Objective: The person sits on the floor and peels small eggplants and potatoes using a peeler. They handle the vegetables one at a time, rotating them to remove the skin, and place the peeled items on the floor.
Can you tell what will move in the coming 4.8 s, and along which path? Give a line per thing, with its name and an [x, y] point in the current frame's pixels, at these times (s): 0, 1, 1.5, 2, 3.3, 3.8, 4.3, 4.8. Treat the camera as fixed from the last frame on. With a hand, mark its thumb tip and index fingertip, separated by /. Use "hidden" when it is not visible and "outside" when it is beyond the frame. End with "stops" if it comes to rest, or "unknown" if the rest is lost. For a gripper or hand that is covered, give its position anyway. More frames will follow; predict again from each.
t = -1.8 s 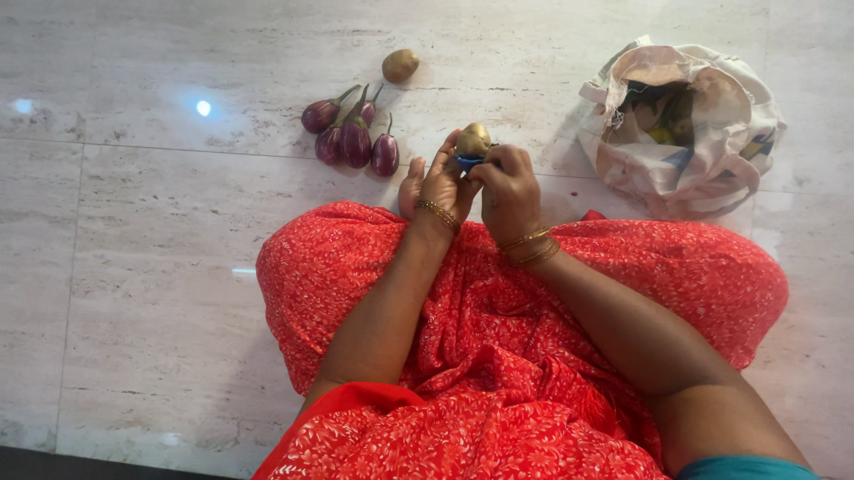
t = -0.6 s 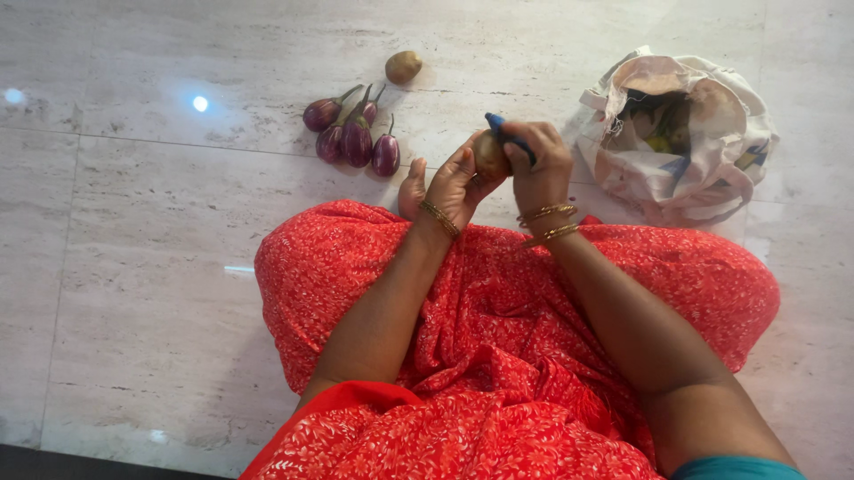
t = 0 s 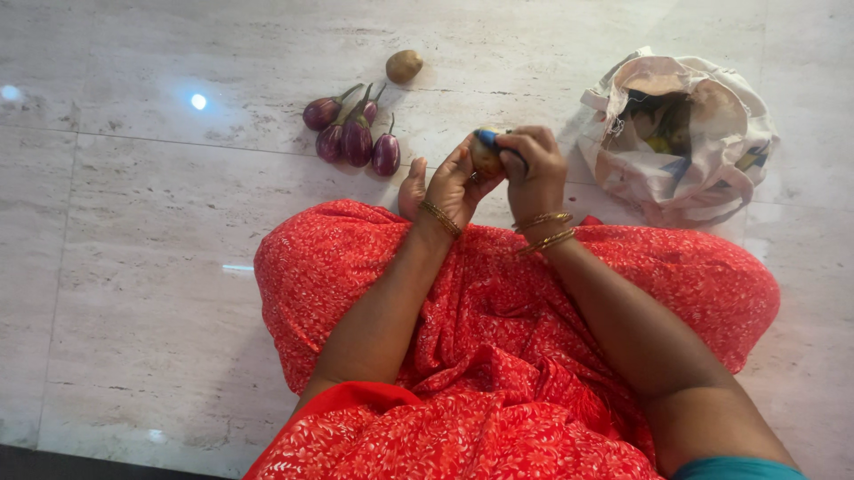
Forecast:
brown potato: [486, 152] [493, 162] [502, 163] [489, 155] [494, 156] [488, 158] [479, 152] [476, 150]
small blue cloth: [496, 143] [501, 135] [514, 145] [504, 131] [506, 132] [505, 141] [483, 150] [496, 150]
left hand: [461, 147]/[483, 134] [470, 153]/[489, 145] [484, 157]/[501, 149] [460, 152]/[492, 145] [475, 157]/[483, 139] [467, 155]/[479, 140] [458, 155]/[476, 143] [454, 153]/[472, 144]
right hand: [501, 144]/[501, 138] [512, 139]/[502, 133] [523, 141]/[512, 137] [512, 148]/[505, 128] [521, 146]/[509, 124] [517, 153]/[506, 131] [491, 162]/[484, 149] [501, 173]/[496, 154]

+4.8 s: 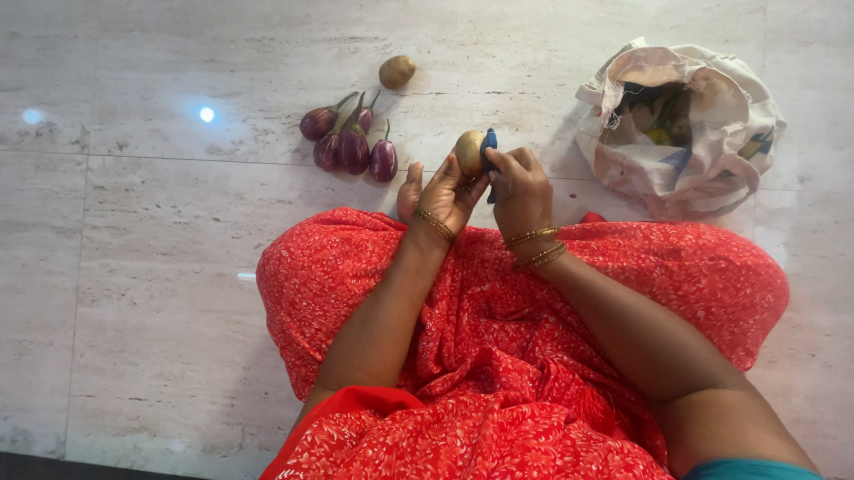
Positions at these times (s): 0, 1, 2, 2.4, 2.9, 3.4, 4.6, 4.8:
brown potato: [471, 152] [492, 167] [494, 169] [466, 160] [485, 168] [478, 149] stops
left hand: [449, 156]/[468, 146] [492, 173]/[484, 140] [494, 175]/[485, 148] [456, 161]/[453, 145] [479, 165]/[476, 145] [445, 155]/[463, 144] [455, 148]/[476, 146] [453, 147]/[477, 142]
right hand: [495, 175]/[490, 156] [512, 146]/[499, 140] [516, 145]/[497, 142] [490, 172]/[478, 146] [495, 149]/[486, 138] [482, 185]/[476, 154] [503, 151]/[497, 138] [499, 162]/[499, 144]

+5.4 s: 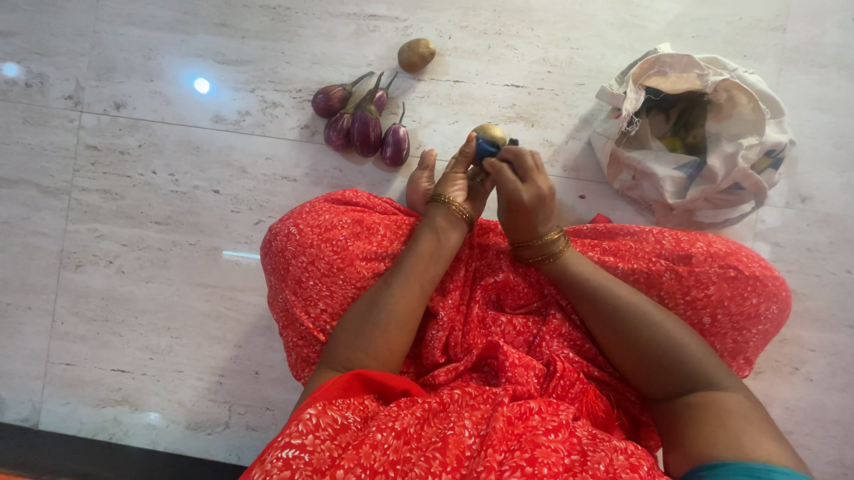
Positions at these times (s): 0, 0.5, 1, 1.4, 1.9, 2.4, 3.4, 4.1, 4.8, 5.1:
brown potato: [488, 141] [488, 141] [501, 144] [500, 144] [498, 139] [513, 153] [501, 149] [502, 154] [488, 147] [504, 150]
small blue cloth: [488, 149] [487, 150] [528, 141] [503, 133] [506, 136] [517, 125] [516, 128] [512, 126] [504, 134] [522, 133]
left hand: [467, 141]/[482, 138] [471, 143]/[486, 135] [478, 143]/[495, 129] [474, 143]/[494, 130] [477, 142]/[493, 121] [495, 150]/[507, 131] [476, 143]/[491, 126] [480, 148]/[495, 136] [462, 146]/[486, 138] [482, 149]/[490, 132]
right hand: [490, 164]/[489, 158] [484, 160]/[485, 157] [533, 154]/[534, 137] [509, 143]/[511, 134] [510, 163]/[502, 144] [542, 133]/[524, 127] [531, 137]/[521, 121] [523, 134]/[514, 120] [515, 152]/[508, 143] [538, 134]/[525, 124]

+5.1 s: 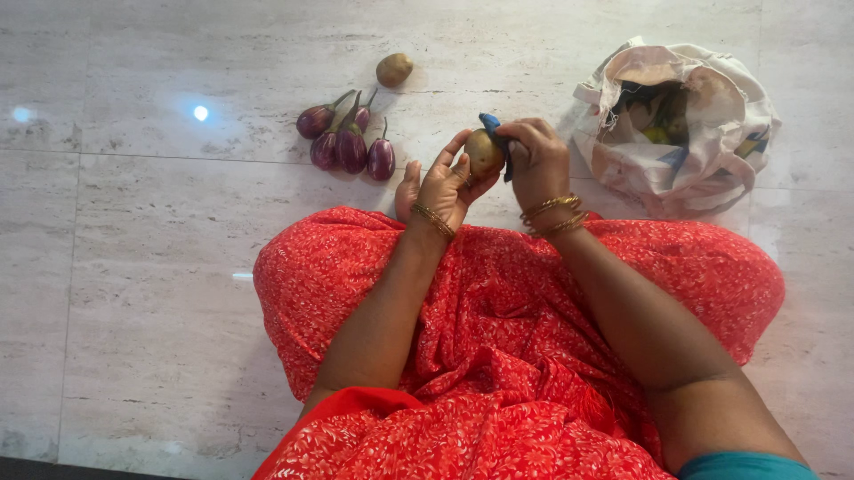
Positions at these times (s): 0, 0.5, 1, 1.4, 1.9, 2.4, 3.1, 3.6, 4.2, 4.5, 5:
brown potato: [484, 153] [487, 155] [478, 152] [475, 158] [479, 155] [468, 150] [483, 160] [465, 151] [375, 43] [352, 59] [328, 76]
small blue cloth: [498, 136] [495, 133] [499, 145] [486, 141] [498, 146] [478, 140] [487, 135] [487, 149] [494, 166] [490, 168] [461, 180]
left hand: [462, 155]/[469, 137] [479, 161]/[474, 136] [460, 156]/[468, 140] [450, 149]/[471, 141] [453, 149]/[478, 143] [444, 146]/[473, 142] [480, 162]/[477, 136] [452, 148]/[454, 135] [367, 21]/[371, 29] [348, 46]/[342, 39] [462, 21]/[466, 9]
right hand: [514, 136]/[499, 128] [512, 135]/[498, 122] [506, 146]/[496, 133] [498, 156]/[488, 139] [504, 147]/[498, 129] [485, 154]/[481, 150] [505, 140]/[491, 132] [496, 162]/[491, 140] [499, 169]/[495, 150] [494, 172]/[489, 154] [462, 181]/[456, 165]

